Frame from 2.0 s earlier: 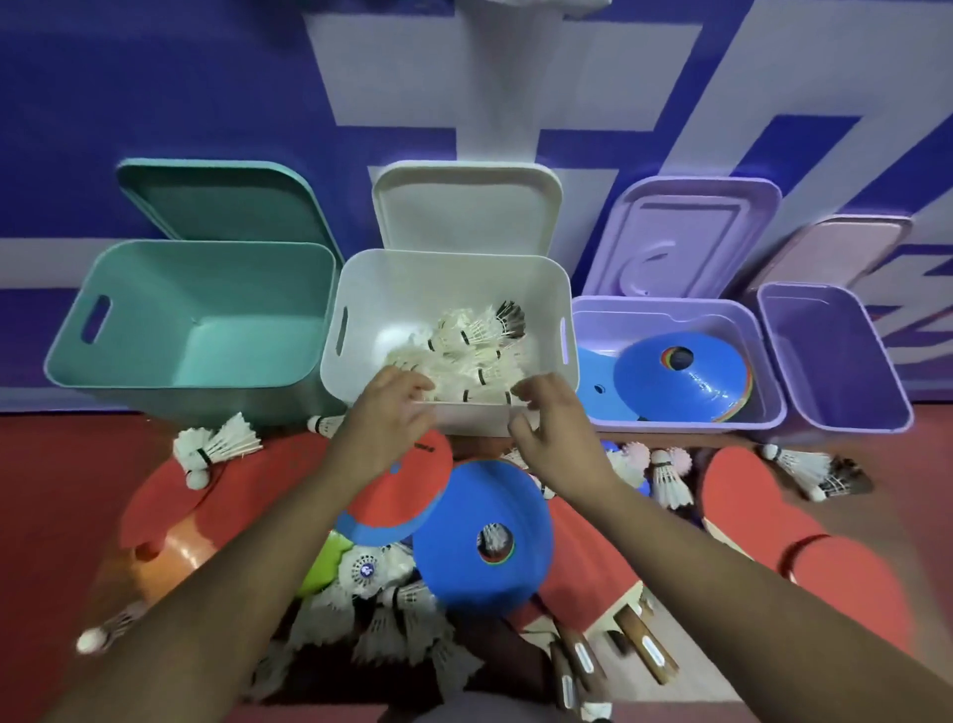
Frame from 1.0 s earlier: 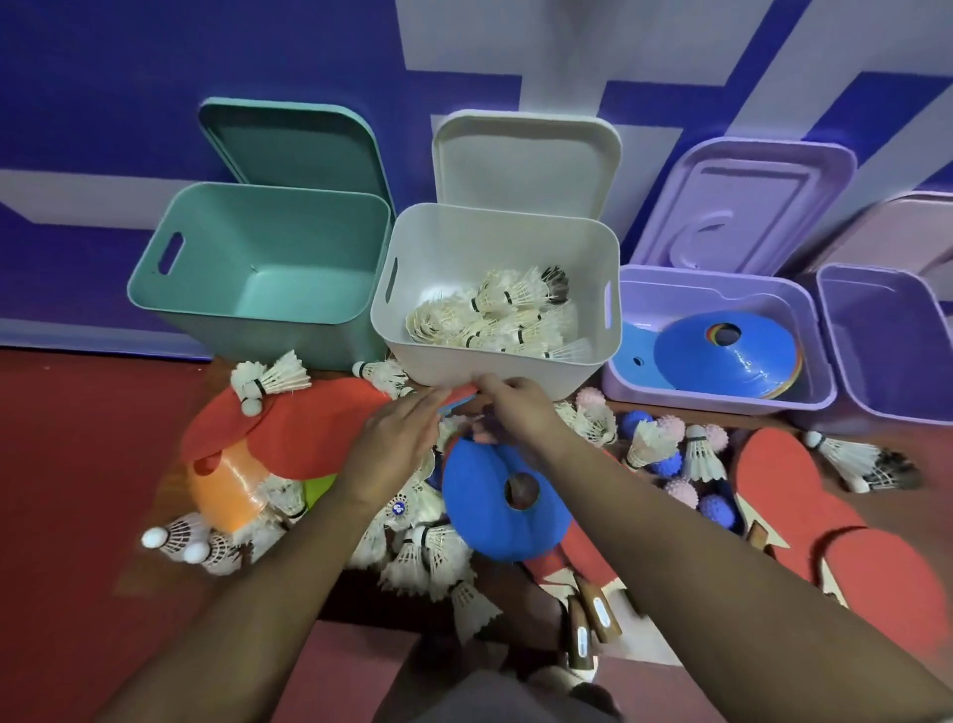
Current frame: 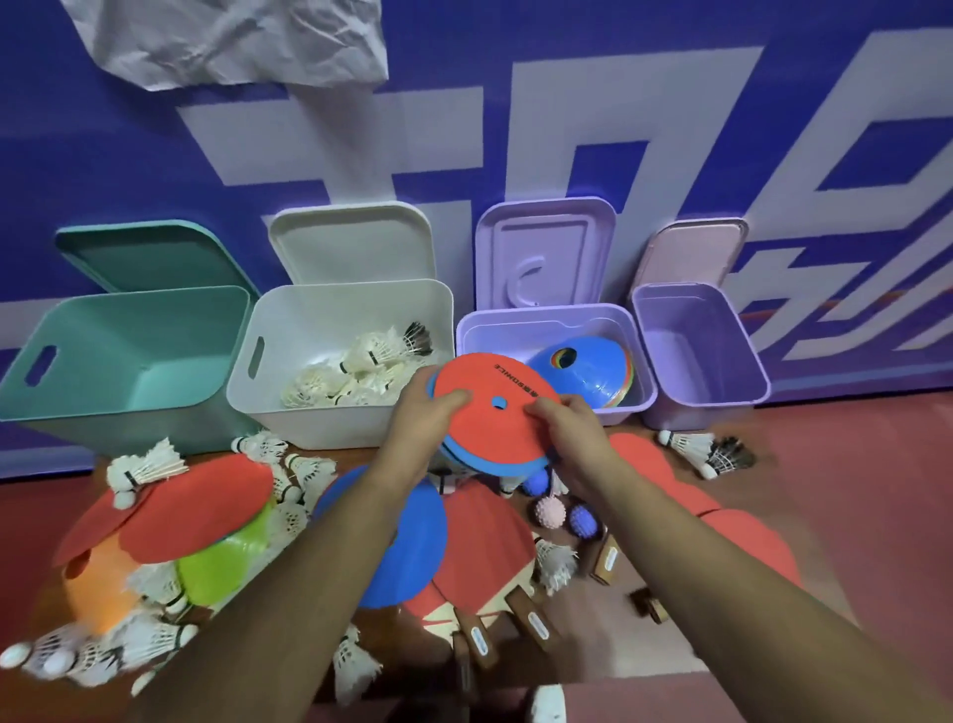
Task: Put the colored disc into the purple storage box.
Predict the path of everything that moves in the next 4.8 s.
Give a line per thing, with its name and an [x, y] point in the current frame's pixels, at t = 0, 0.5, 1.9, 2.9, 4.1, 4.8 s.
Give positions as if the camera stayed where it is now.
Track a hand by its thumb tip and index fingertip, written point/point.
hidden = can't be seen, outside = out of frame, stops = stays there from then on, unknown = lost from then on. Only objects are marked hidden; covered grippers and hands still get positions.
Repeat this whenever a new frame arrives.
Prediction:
stack of red and blue flat discs: [496, 410] [508, 358] [494, 376] stops
stack of blue marker cones: [396, 537] [396, 537] [383, 528] [345, 491] [391, 423] [584, 355]
stack of red and blue flat discs: [197, 505] [197, 505] [197, 505] [195, 501] [235, 420] [461, 334]
left hand: [467, 392]/[461, 371] [486, 346]/[476, 328] [397, 511]/[394, 501] [207, 534]/[197, 507] [149, 420]/[164, 416] [428, 313]/[432, 309]
right hand: [524, 405]/[533, 404] [524, 377]/[537, 378] [478, 503]/[487, 491] [332, 498]/[331, 486] [384, 430]/[384, 411] [617, 343]/[616, 332]

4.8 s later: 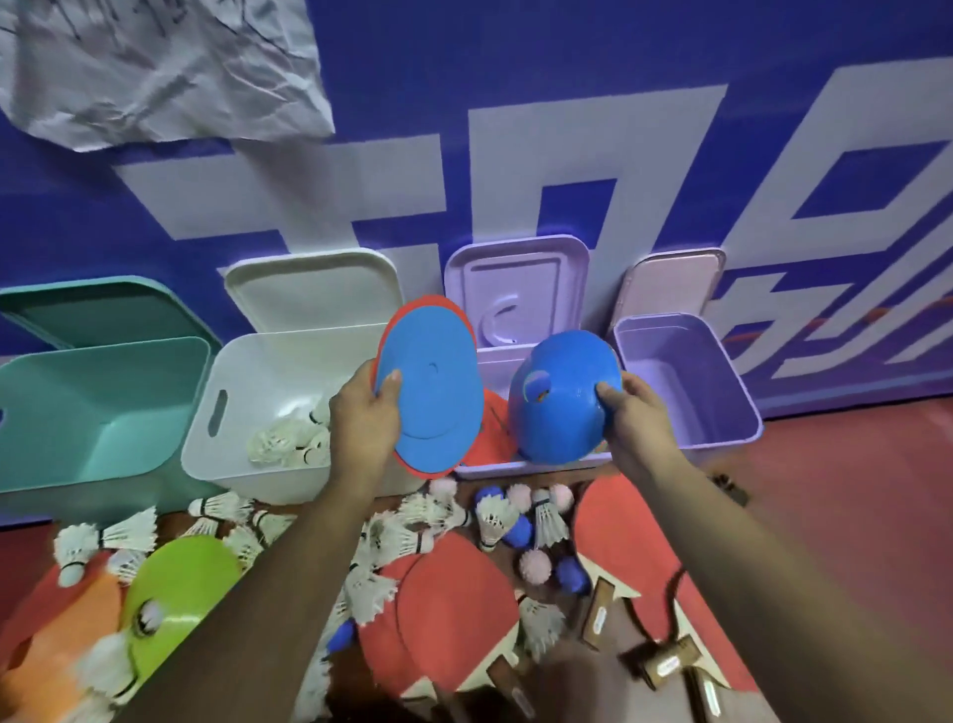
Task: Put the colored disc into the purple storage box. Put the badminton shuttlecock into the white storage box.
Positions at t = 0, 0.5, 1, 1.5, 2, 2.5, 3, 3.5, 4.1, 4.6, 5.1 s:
stack of blue marker cones: [564, 397] [584, 405] stops
stack of red and blue flat discs: [430, 386] [488, 381] [507, 403] [506, 410] stops
bunch of white shuttlecocks: hidden hidden hidden hidden hidden hidden hidden [344, 572] [312, 528] [338, 522] [294, 524]
left hand: [390, 372]/[396, 367] [457, 375]/[453, 363] [488, 408]/[474, 397] [496, 436]/[474, 392] [509, 450]/[482, 416] [486, 454]/[487, 448] [409, 593]/[401, 569] [330, 566]/[345, 546] [298, 526]/[309, 511] [336, 569]/[337, 506] [297, 563]/[294, 515]
right hand: [595, 390]/[594, 379] [547, 366]/[556, 369] [538, 397]/[548, 372] [539, 417]/[539, 389] [542, 424]/[531, 395] [545, 434]/[546, 422] [472, 582]/[483, 557] [406, 555]/[421, 519] [384, 504]/[389, 505] [350, 515]/[352, 525] [366, 535]/[384, 527]

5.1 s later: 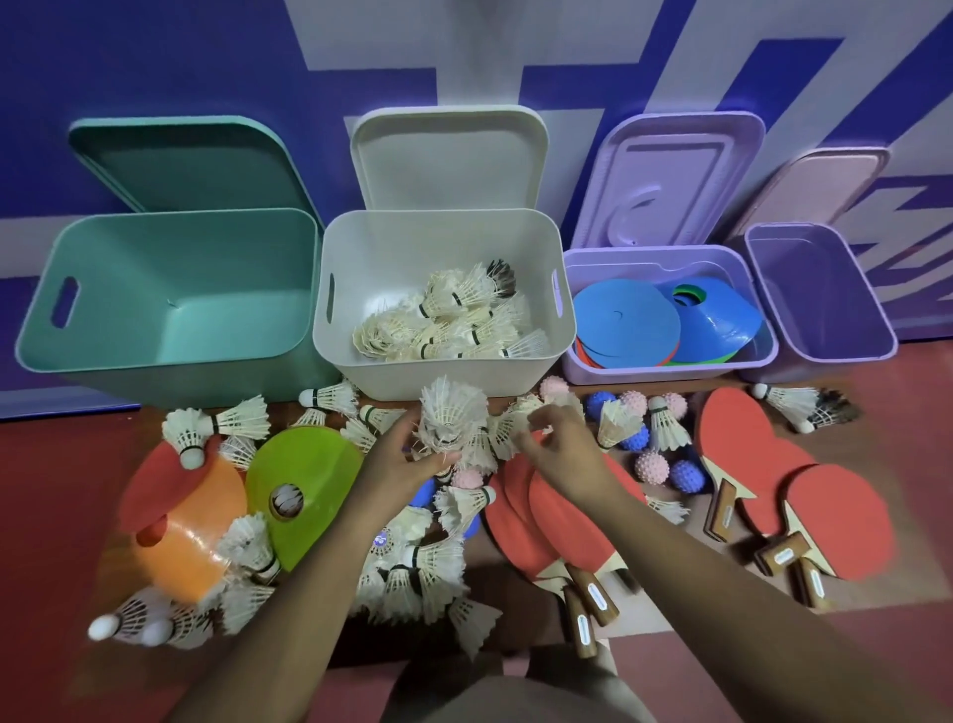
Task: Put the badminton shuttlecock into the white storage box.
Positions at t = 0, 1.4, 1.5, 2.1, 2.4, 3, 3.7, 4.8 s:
bunch of white shuttlecocks: [450, 416] [441, 436] [435, 434] [402, 426] [418, 433] [495, 372] [451, 306] [431, 313]
bunch of white shuttlecocks: hidden hidden hidden hidden hidden hidden [425, 443] [396, 465]
left hand: [460, 454]/[446, 407] [433, 477]/[428, 426] [436, 476]/[426, 427] [406, 471]/[395, 433] [411, 480]/[406, 436] [475, 415]/[462, 360] [414, 327]/[404, 280] [381, 492]/[384, 480]
right hand: [516, 431]/[526, 424] [467, 434]/[474, 443] [451, 441]/[460, 447] [511, 443]/[502, 425] [534, 395]/[527, 398] [567, 316]/[550, 353] [486, 315]/[507, 293] [457, 453]/[452, 460]

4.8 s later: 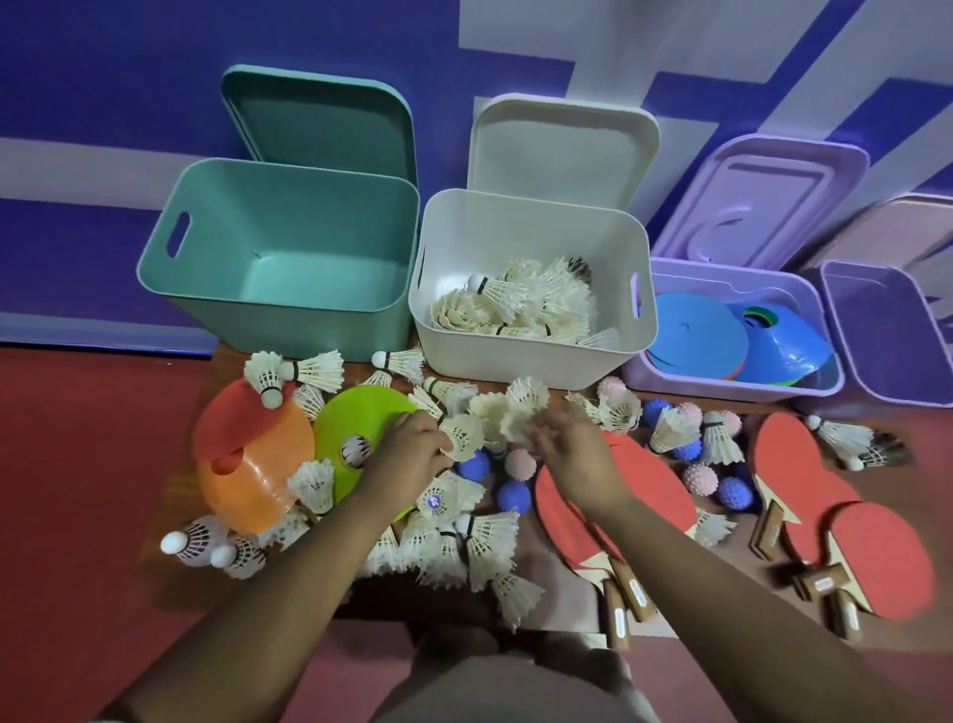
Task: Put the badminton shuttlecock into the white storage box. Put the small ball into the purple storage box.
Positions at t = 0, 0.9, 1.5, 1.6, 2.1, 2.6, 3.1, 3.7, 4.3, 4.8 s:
bunch of white shuttlecocks: [460, 435] [461, 417] [431, 410] [438, 406] [497, 291] [516, 304] [517, 312] [517, 312] hidden hidden
blue spiky ball: [474, 465] [474, 465] [474, 465] [474, 465] [474, 465] [474, 465] [477, 462] [482, 454] [663, 345] [867, 356]
pink spiky ball: [520, 464] [520, 464] [520, 464] [520, 464] [520, 464] [520, 464] [519, 465] [602, 418] [685, 370] [838, 376]
left hand: [447, 458]/[451, 447] [457, 443]/[450, 405] [440, 432]/[425, 392] [442, 430]/[432, 386] [489, 321]/[480, 271] [486, 308]/[477, 264] [477, 470]/[474, 451] [484, 464]/[481, 436] [691, 360]/[679, 332] [902, 375]/[901, 346]
right hand: [532, 430]/[526, 436] [491, 392]/[480, 403] [501, 383]/[502, 384] [502, 364]/[507, 370] [539, 287]/[541, 278] [567, 324]/[564, 308] [544, 473]/[534, 447] [527, 452]/[529, 460] [734, 380]/[748, 362] [945, 369]/[952, 363]

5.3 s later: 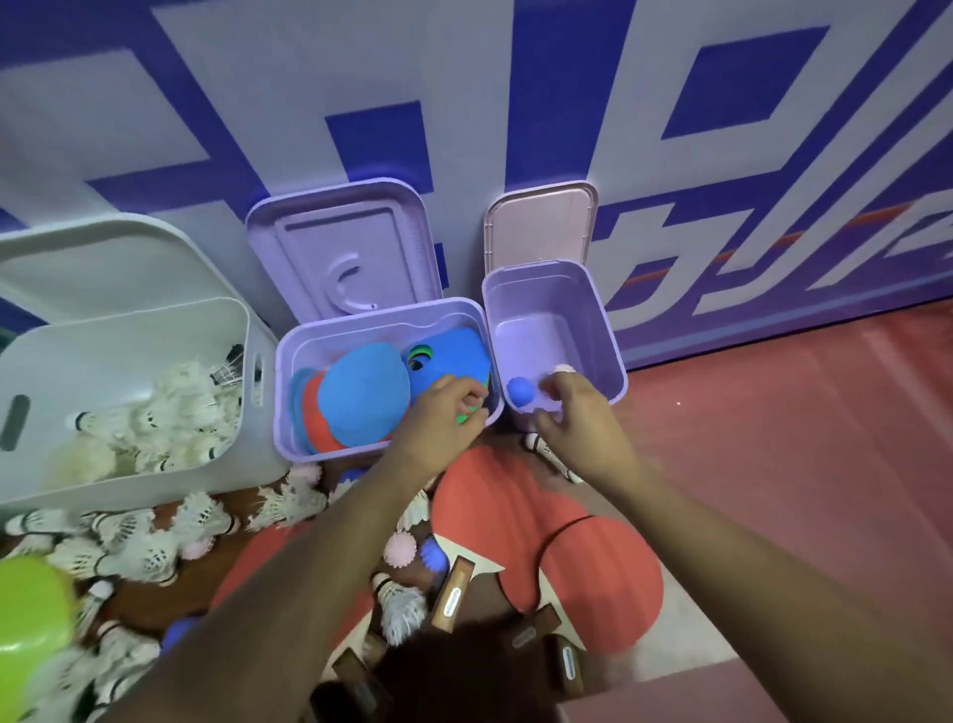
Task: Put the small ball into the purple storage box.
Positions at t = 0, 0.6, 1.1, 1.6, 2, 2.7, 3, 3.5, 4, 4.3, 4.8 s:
pink spiky ball: [399, 549] [399, 549] [371, 529] [362, 456] [518, 377] [563, 358] stops
pink spiky ball: [426, 472] [426, 472] [422, 469] [432, 437] [569, 370] [577, 396] stops
bunch of black and white shuttlecocks: [548, 455] [548, 455] [548, 455] [548, 455] [548, 455] [583, 456] [582, 467] [507, 448] [244, 523] [199, 548] [185, 544]
left hand: [480, 415]/[484, 401] [396, 561]/[390, 531] [378, 542]/[359, 525] [365, 463]/[346, 451] [535, 393]/[521, 371] [550, 470]/[559, 433] [546, 462]/[549, 455] [518, 483]/[509, 434] [263, 562]/[239, 517] [216, 588]/[195, 544] [193, 587]/[186, 522]
right hand: [543, 410]/[543, 392] [421, 506]/[425, 487] [422, 467]/[433, 451] [427, 454]/[437, 431] [563, 381]/[578, 369] [604, 462]/[617, 452] [613, 476]/[609, 471] [542, 453]/[537, 456] [307, 509]/[304, 493] [322, 530]/[314, 521] [230, 503]/[225, 508]

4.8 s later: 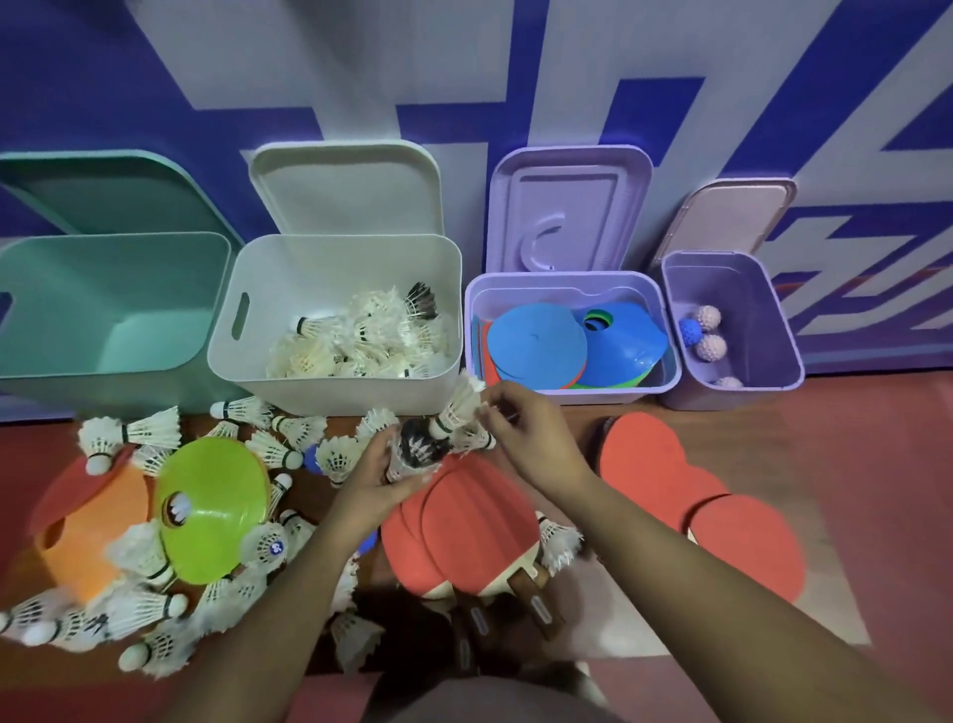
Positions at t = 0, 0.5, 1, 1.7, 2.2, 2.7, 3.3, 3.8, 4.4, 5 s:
bunch of black and white shuttlecocks: [421, 443] [401, 444] [389, 447] [407, 360] [333, 287] stops
bunch of white shuttlecocks: [338, 458] [338, 458] [338, 458] [338, 458] [338, 458] [338, 458] [338, 458] [329, 445] [302, 448] [309, 458]
left hand: [438, 478]/[415, 425] [417, 478]/[392, 427] [403, 486]/[376, 455] [401, 407]/[383, 357] [299, 304]/[297, 262] [293, 293]/[299, 274] [302, 495]/[312, 476] [312, 470]/[312, 464] [294, 483]/[296, 429] [314, 498]/[307, 446]
right hand: [484, 410]/[480, 414] [483, 445]/[466, 420] [468, 428]/[466, 429] [456, 352]/[459, 351] [364, 286]/[375, 283] [357, 296]/[374, 280] [395, 483]/[394, 462] [391, 459]/[386, 442] [336, 436]/[332, 438] [428, 446]/[419, 430]

